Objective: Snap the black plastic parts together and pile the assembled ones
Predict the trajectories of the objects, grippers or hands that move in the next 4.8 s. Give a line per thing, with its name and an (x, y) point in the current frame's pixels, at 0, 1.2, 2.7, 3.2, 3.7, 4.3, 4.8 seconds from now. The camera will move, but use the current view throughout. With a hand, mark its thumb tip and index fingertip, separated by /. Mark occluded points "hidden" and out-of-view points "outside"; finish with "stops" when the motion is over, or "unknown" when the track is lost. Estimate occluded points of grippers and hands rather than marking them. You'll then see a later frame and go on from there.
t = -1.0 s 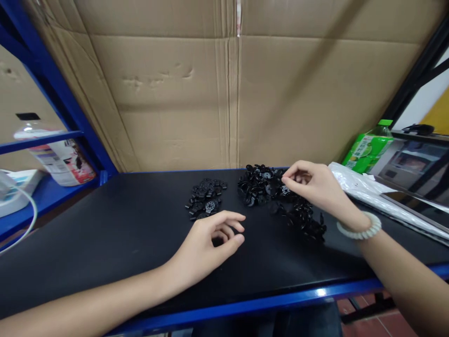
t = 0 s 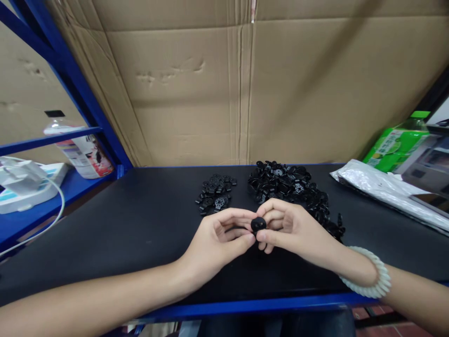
black plastic snap part: (258, 226) (256, 237) hidden hidden hidden hidden hidden
black plastic snap part: hidden hidden hidden (286, 199) (253, 215) (253, 231) (254, 236)
left hand: (257, 235)/(258, 219) (254, 233)/(255, 225) (235, 211)/(243, 209) (244, 227)/(256, 226) (255, 222)/(256, 229) (248, 221)/(252, 239) (252, 226)/(255, 247)
right hand: (254, 240)/(259, 223) (255, 228)/(263, 237) (310, 185)/(310, 188) (292, 197)/(289, 198) (266, 230)/(258, 228) (259, 236)/(260, 232) (258, 228)/(261, 238)

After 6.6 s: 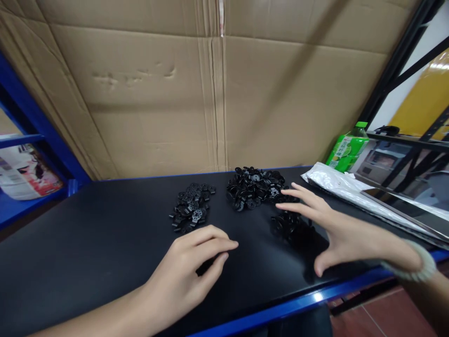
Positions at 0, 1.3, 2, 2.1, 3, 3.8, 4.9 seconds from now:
black plastic snap part: hidden (221, 231) (233, 250) (231, 248) (230, 248) (193, 211) hidden
left hand: (225, 252)/(242, 249) (218, 231)/(209, 231) (231, 246)/(230, 254) (229, 243)/(227, 254) (228, 240)/(228, 250) (197, 206)/(198, 210) (231, 244)/(233, 228)
right hand: (314, 268)/(283, 204) (225, 250)/(224, 225) (227, 240)/(241, 245) (229, 236)/(237, 245) (229, 235)/(242, 247) (254, 189)/(246, 198) (261, 191)/(263, 195)

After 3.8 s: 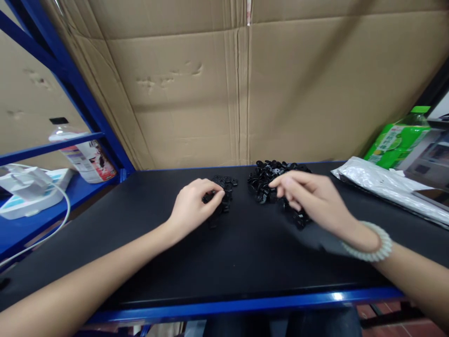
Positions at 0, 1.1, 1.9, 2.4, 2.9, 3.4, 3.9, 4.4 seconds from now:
black plastic snap part: hidden (285, 187) (254, 232) (255, 231) (254, 231) (212, 189) hidden hidden
black plastic snap part: hidden hidden hidden hidden hidden hidden (280, 201) (259, 212)
left hand: (223, 194)/(224, 197) (256, 230)/(257, 216) (251, 223)/(254, 229) (253, 225)/(257, 226) (253, 223)/(256, 230) (215, 182)/(216, 185) (224, 191)/(229, 189) (258, 233)/(252, 210)
right hand: (281, 179)/(271, 189) (287, 181)/(289, 186) (256, 229)/(259, 234) (258, 227)/(261, 234) (255, 227)/(260, 234) (291, 165)/(287, 170) (277, 197)/(281, 199) (263, 217)/(270, 212)

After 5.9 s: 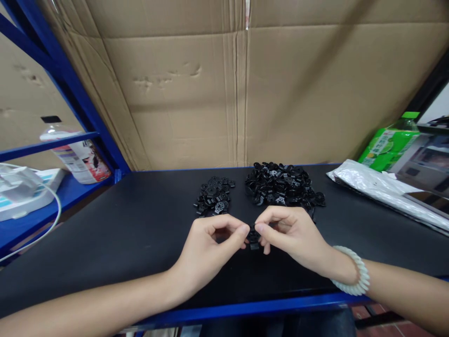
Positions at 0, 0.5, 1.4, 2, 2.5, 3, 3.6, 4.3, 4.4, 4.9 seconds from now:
black plastic snap part: (253, 236) (210, 197) hidden hidden hidden hidden hidden hidden hidden hidden
black plastic snap part: hidden hidden (275, 214) (252, 227) (254, 232) (253, 232) (225, 201) hidden hidden hidden
black plastic snap part: hidden hidden hidden hidden hidden hidden hidden hidden (283, 207) (259, 227)
left hand: (249, 229)/(251, 242) (213, 190)/(216, 190) (258, 240)/(258, 228) (250, 229)/(252, 224) (251, 230)/(254, 224) (250, 230)/(254, 224) (225, 198)/(228, 198) (225, 215)/(229, 226) (229, 223)/(234, 238) (259, 253)/(254, 215)
right hand: (254, 228)/(258, 236) (287, 173)/(279, 180) (276, 209)/(283, 217) (254, 225)/(258, 230) (255, 225)/(262, 237) (255, 226)/(261, 235) (262, 206)/(256, 207) (284, 202)/(291, 203) (282, 206)/(288, 207) (259, 220)/(253, 222)

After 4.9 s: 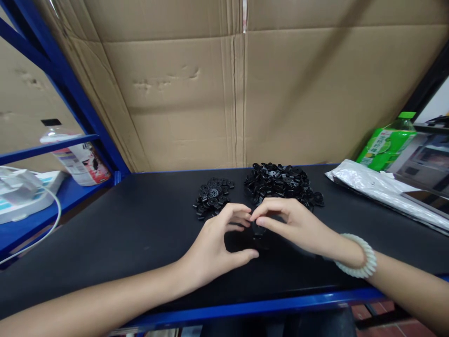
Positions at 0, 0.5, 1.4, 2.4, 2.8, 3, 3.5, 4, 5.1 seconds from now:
black plastic snap part: (257, 227) (251, 235) (244, 226) hidden hidden hidden hidden hidden hidden
black plastic snap part: hidden hidden hidden (311, 212) (261, 220) (249, 226) (250, 235) (222, 198) hidden
left hand: (257, 254)/(253, 215) (251, 229)/(249, 222) (243, 219)/(247, 217) (244, 236)/(256, 231) (259, 242)/(257, 230) (257, 236)/(254, 235) (250, 230)/(253, 241) (224, 192)/(227, 189) (250, 246)/(264, 245)
right hand: (258, 221)/(252, 223) (251, 221)/(254, 234) (254, 218)/(255, 231) (314, 211)/(311, 213) (270, 211)/(269, 213) (254, 229)/(257, 227) (250, 227)/(257, 233) (249, 221)/(240, 217) (306, 215)/(300, 212)

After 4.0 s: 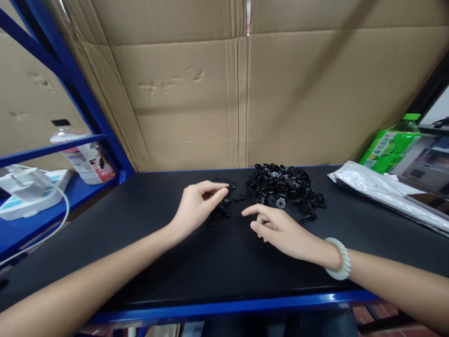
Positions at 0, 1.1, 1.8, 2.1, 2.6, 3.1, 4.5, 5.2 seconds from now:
black plastic snap part: hidden (305, 213) (251, 222) (253, 232) (252, 229) (251, 230) hidden hidden
left hand: (227, 191)/(229, 189) (252, 245)/(266, 244) (243, 218)/(244, 220) (248, 224)/(249, 223) (250, 225)/(249, 220) (249, 226)/(248, 225) (211, 186)/(214, 182) (256, 234)/(251, 211)
right hand: (251, 220)/(242, 216) (307, 215)/(302, 212) (252, 215)/(247, 216) (252, 219)/(245, 219) (252, 223)/(248, 222) (251, 223)/(247, 225) (287, 182)/(284, 181) (263, 213)/(270, 209)

